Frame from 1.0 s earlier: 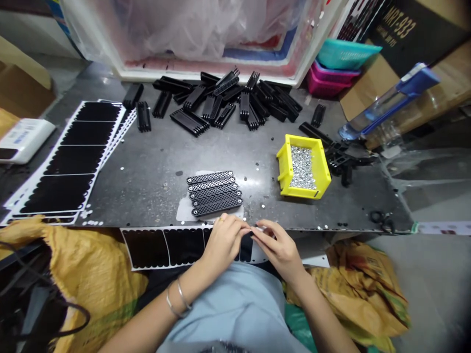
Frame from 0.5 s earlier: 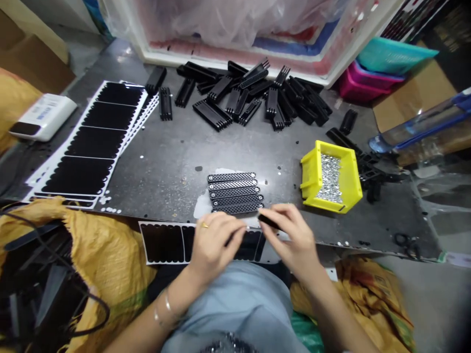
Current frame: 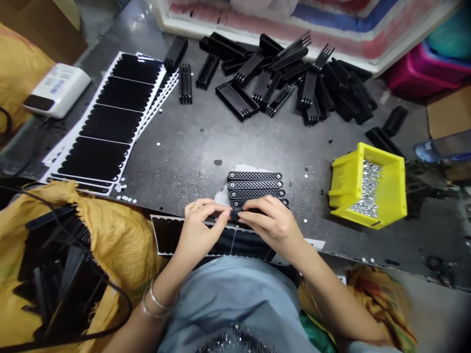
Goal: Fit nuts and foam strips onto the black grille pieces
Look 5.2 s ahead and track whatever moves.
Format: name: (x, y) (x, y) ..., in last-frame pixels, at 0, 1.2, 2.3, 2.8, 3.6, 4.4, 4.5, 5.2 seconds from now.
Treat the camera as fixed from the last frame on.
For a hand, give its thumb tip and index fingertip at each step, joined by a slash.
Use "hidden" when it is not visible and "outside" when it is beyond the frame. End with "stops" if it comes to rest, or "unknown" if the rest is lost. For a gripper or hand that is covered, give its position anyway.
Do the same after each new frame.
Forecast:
black foam strip: hidden (272, 240) (247, 205) (254, 203) stops
black foam strip: hidden hidden hidden hidden (323, 258) (247, 196) (248, 195) (255, 193)
left hand: (228, 211)/(232, 214) (260, 242)/(274, 242) (229, 202)/(230, 207) (230, 201)/(228, 207) (248, 240)/(259, 241) (229, 192)/(228, 198) (229, 191)/(227, 198) (234, 203)/(238, 194)
right hand: (243, 220)/(237, 216) (279, 248)/(272, 237) (242, 209)/(237, 209) (282, 203)/(276, 201) (316, 265)/(316, 257) (237, 198)/(233, 200) (241, 199)/(237, 198) (297, 193)/(291, 190)

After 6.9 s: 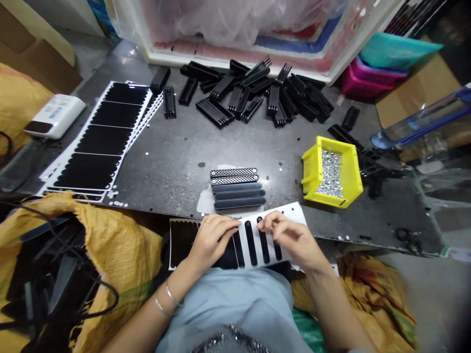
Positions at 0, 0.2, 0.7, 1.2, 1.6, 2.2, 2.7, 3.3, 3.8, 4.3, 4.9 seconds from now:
stack of black grille pieces: (237, 189) (237, 189) (237, 189) (237, 189) (237, 189) (237, 189) (237, 189) (237, 189) (237, 189) (267, 188) (232, 187)
white backing sheet with black foam strips: (239, 241) (233, 235) (231, 233) (231, 233) (231, 233) (234, 240) stops
black foam strip: (263, 235) (274, 202) (226, 182) (232, 179) (232, 179) (232, 179) (232, 179) (232, 179) (232, 179) hidden hidden
black foam strip: hidden hidden hidden hidden hidden (284, 241) (223, 175) (228, 172) (235, 171) hidden hidden
left hand: (234, 230)/(241, 224) (231, 221)/(240, 216) (208, 181)/(212, 184) (210, 182)/(210, 187) (209, 187)/(210, 190) (223, 229)/(231, 227) (206, 169)/(212, 171) (210, 172)/(211, 175) (219, 173)/(216, 168) (266, 224)/(244, 163) (237, 211)/(204, 163)
right hand: (277, 236)/(271, 239) (269, 203)/(264, 192) (218, 183)/(215, 187) (250, 177)/(246, 177) (259, 183)/(251, 178) (278, 235)/(275, 227) (216, 177)/(214, 179) (244, 170)/(240, 171) (262, 163)/(259, 164) (242, 221)/(266, 152) (252, 184)/(261, 160)

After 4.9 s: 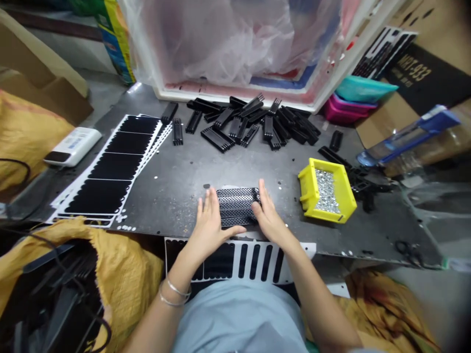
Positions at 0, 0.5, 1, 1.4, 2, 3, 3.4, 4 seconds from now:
white backing sheet with black foam strips: (237, 261) (248, 264) (238, 259) stops
black foam strip: hidden (285, 248) (279, 230) (235, 225) (239, 222) stops
black foam strip: hidden hidden hidden hidden hidden (260, 219) (232, 216) (238, 214)
left hand: (244, 230)/(211, 186) (282, 243)/(281, 249) (246, 232)/(248, 226) (216, 223)/(220, 226) (219, 221)/(217, 230) (232, 236)/(237, 230) (215, 213)/(218, 217) (218, 214)/(217, 221)
right hand: (257, 204)/(262, 181) (288, 248)/(281, 238) (276, 230)/(267, 216) (229, 228)/(224, 227) (261, 220)/(256, 220) (254, 218)/(245, 204) (227, 219)/(224, 218) (259, 212)/(254, 211)

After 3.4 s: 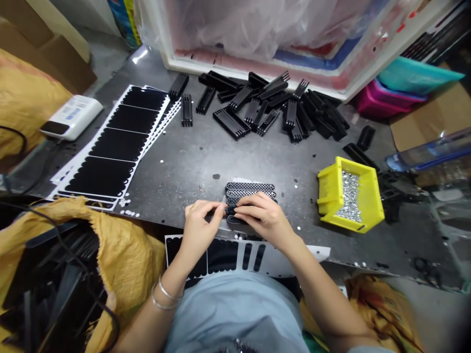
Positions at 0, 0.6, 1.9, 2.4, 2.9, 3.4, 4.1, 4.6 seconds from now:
black foam strip: hidden hidden (315, 253) (242, 202) (249, 201) (255, 201) stops
black foam strip: hidden hidden hidden hidden hidden hidden (299, 223) (239, 193)
left hand: (223, 206)/(226, 211) (227, 208)/(224, 215) (255, 261)/(272, 263) (224, 198)/(226, 202) (228, 198)/(225, 206) (229, 221)/(233, 219) (264, 236)/(264, 207) (223, 189)/(226, 193)
right hand: (238, 215)/(234, 213) (273, 211)/(268, 210) (322, 244)/(312, 239) (241, 206)/(235, 205) (267, 203)/(261, 201) (269, 231)/(262, 223) (292, 226)/(290, 210) (238, 195)/(233, 195)

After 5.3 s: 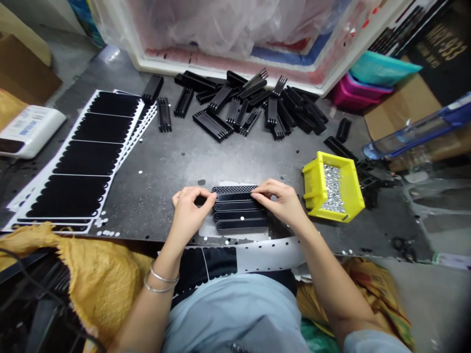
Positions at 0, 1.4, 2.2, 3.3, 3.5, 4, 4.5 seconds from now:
white backing sheet with black foam strips: (239, 259) (252, 260) (242, 257) stops
black foam strip: (235, 197) (224, 199) stops
black foam strip: hidden (252, 269) (272, 186) (224, 191) (224, 191) (225, 191) (236, 189)
left hand: (215, 195)/(212, 202) (236, 245)/(237, 251) (241, 196)/(229, 179) (214, 187)/(218, 187) (214, 185)/(218, 188) (220, 188)/(218, 189) (220, 187)/(217, 190)
right hand: (256, 195)/(253, 196) (263, 275)/(257, 276) (266, 191)/(276, 155) (227, 193)/(220, 194) (227, 193)/(220, 193) (227, 194)/(219, 195) (255, 188)/(252, 189)

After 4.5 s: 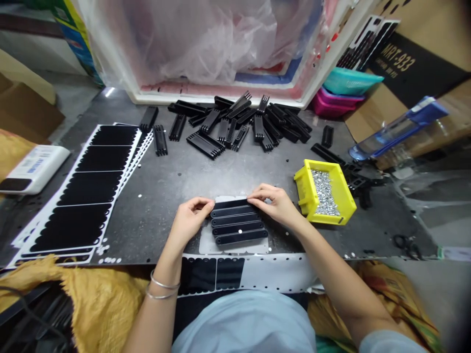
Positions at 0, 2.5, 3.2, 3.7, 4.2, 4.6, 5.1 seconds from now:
black grille piece: hidden hidden hidden (213, 192) (208, 205) (213, 220) (239, 229)
black grille piece: hidden hidden hidden (236, 214) (239, 220) (242, 240) (241, 238)
right hand: (249, 200)/(247, 202) (141, 145)/(142, 131) (191, 164)/(186, 154) (257, 204)/(248, 201) (258, 223)/(247, 216) (260, 237)/(255, 235) (251, 197)/(247, 198)

